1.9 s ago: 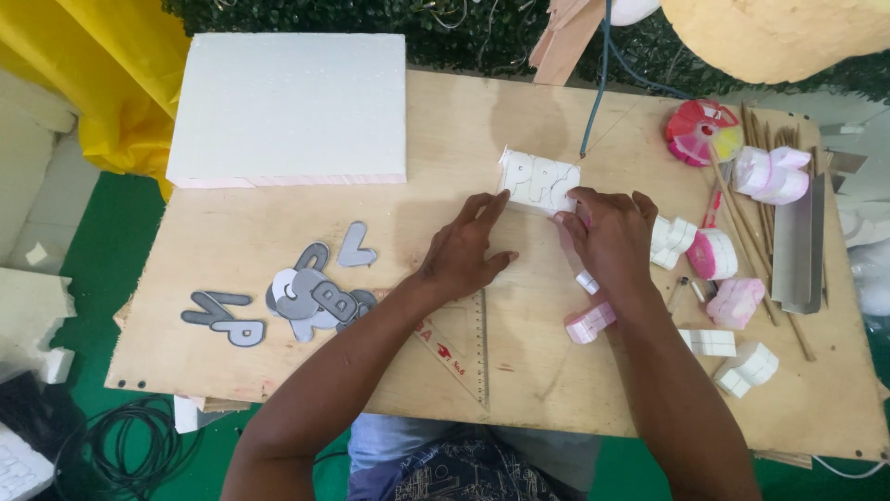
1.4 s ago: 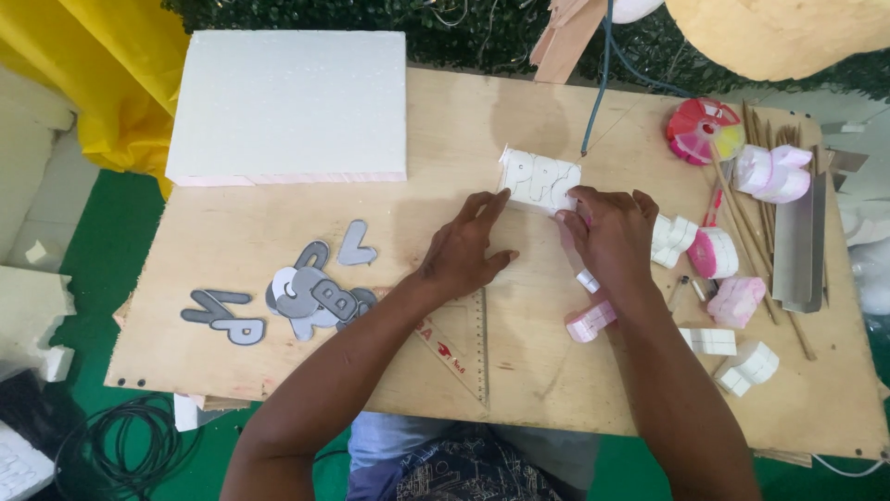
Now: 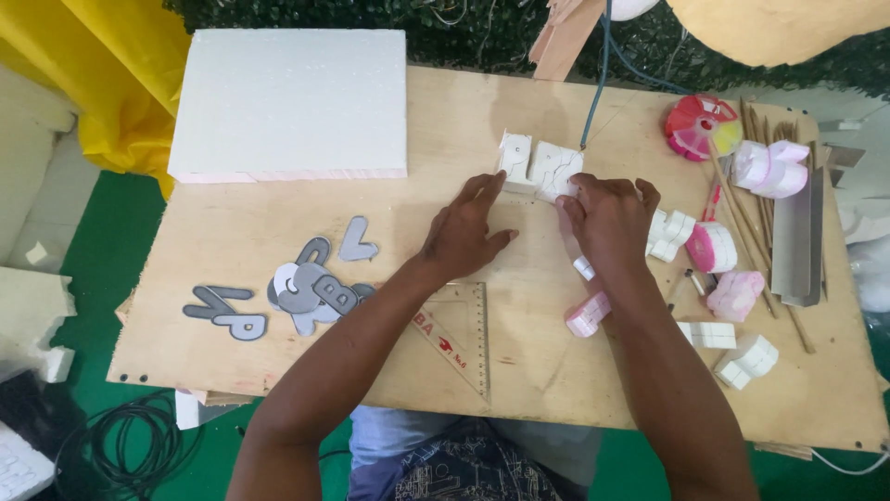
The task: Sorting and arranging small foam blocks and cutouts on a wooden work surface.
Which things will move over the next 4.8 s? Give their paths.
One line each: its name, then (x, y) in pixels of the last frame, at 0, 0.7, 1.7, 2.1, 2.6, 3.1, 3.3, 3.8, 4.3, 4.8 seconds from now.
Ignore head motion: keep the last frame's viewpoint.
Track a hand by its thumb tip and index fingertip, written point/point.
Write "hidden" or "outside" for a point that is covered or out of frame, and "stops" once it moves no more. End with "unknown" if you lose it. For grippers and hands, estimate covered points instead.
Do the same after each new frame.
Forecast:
white foam block with traced letters: (555, 171) (597, 150) (512, 255) (499, 237) (494, 252) (506, 243) (505, 246) (503, 246) (519, 255) (530, 246)
small white foam piece with letter P: (515, 159) (484, 159) stops
left hand: (507, 235)/(501, 177) (467, 218)/(464, 187) (474, 216)/(478, 208) (471, 227)/(474, 219) (480, 226)/(473, 223) (483, 240)/(484, 225) (480, 235)/(477, 224) (479, 238)/(483, 220) (503, 261)/(483, 251) (502, 269)/(497, 246)
right hand: (568, 198)/(574, 182) (604, 180)/(619, 170) (545, 281)/(541, 261) (535, 258)/(530, 237) (513, 279)/(514, 252) (526, 277)/(532, 244) (529, 279)/(533, 239) (545, 268)/(541, 230) (523, 298)/(540, 243) (540, 282)/(548, 227)

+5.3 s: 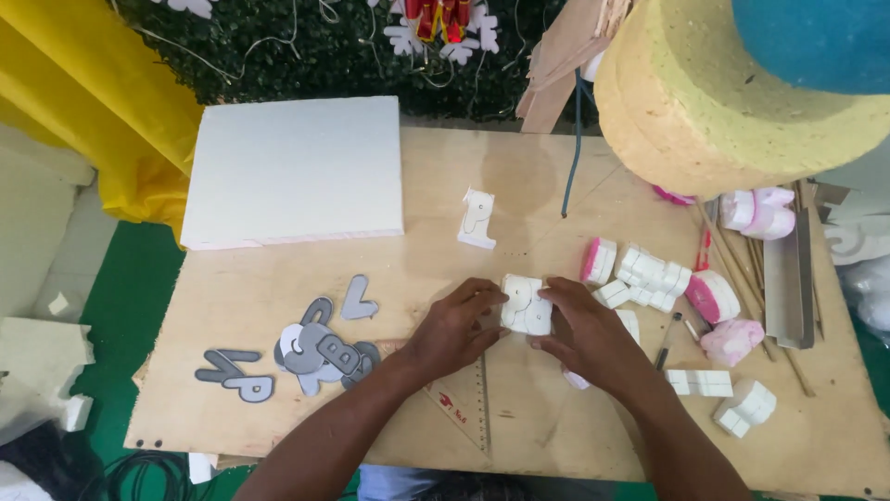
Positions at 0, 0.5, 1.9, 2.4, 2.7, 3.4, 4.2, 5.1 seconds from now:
left hand: (500, 329)/(504, 299) (496, 315)/(508, 294) (493, 316)/(497, 292) (485, 311)/(494, 293) (481, 305)/(491, 291) (480, 301)/(478, 299) (493, 325)/(488, 287) (491, 312)/(490, 283)
right hand: (539, 341)/(539, 289) (546, 333)/(543, 288) (543, 331)/(542, 293) (541, 335)/(541, 294) (542, 333)/(545, 296) (545, 333)/(536, 320) (546, 321)/(538, 300) (514, 353)/(530, 291)

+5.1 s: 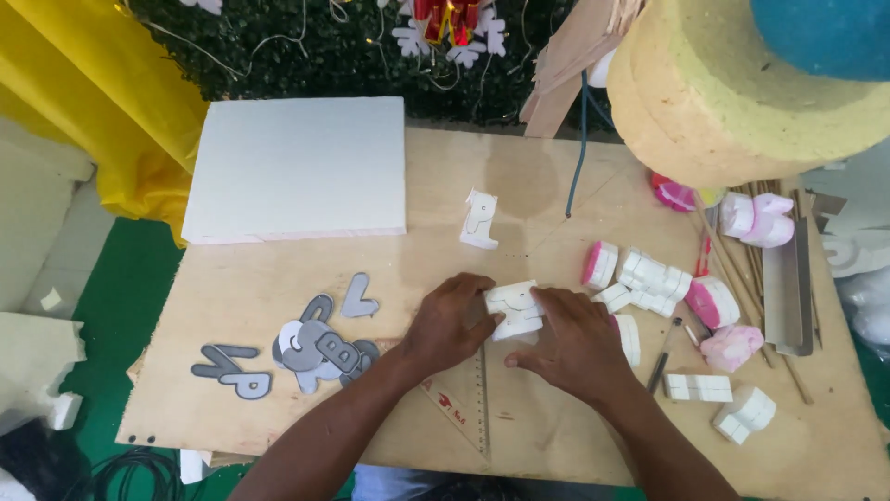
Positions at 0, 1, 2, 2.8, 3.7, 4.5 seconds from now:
white foam block with traced letters: (515, 309) (527, 295) (526, 282) (528, 279) (528, 273) (526, 267)
left hand: (492, 313)/(492, 284) (504, 317)/(508, 285) (502, 305)/(507, 273) (503, 301)/(508, 271) (503, 297)/(507, 266) (502, 291)/(507, 259)
right hand: (514, 355)/(532, 293) (544, 324)/(548, 293) (549, 309)/(545, 287) (551, 307)/(549, 285) (550, 301)/(549, 279) (549, 293)/(548, 271)

